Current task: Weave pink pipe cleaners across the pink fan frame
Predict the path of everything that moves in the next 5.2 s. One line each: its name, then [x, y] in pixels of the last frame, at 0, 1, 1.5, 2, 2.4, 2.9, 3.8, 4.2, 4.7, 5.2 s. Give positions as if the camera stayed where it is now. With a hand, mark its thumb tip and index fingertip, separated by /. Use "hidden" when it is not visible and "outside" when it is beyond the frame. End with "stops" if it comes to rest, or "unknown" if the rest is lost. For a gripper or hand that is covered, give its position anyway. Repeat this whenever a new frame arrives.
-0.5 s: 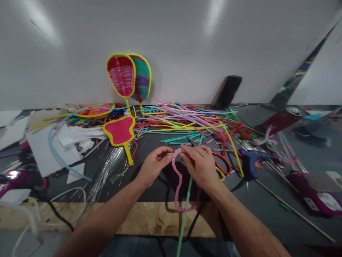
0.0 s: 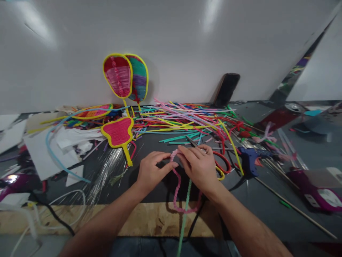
pink pipe cleaner fan frame with green stem: [188, 184] [188, 187] [188, 189] [186, 190] [183, 180] [177, 173] [171, 165] [172, 167] [174, 163] [176, 164]
left hand: [175, 163]/[172, 157] [173, 156]/[172, 166] [174, 161]/[171, 166] [172, 161]/[172, 165] [167, 153]/[168, 158] [159, 150]/[157, 155] [147, 139]/[154, 146] [153, 142]/[154, 150] [149, 138]/[157, 143] [158, 144]/[158, 147]
right hand: [180, 154]/[178, 148] [178, 155]/[176, 151] [176, 157]/[174, 153] [175, 160]/[171, 155] [185, 150]/[179, 145] [189, 144]/[185, 144] [191, 145]/[191, 146] [189, 144]/[189, 150] [193, 142]/[193, 146] [193, 142]/[193, 134]

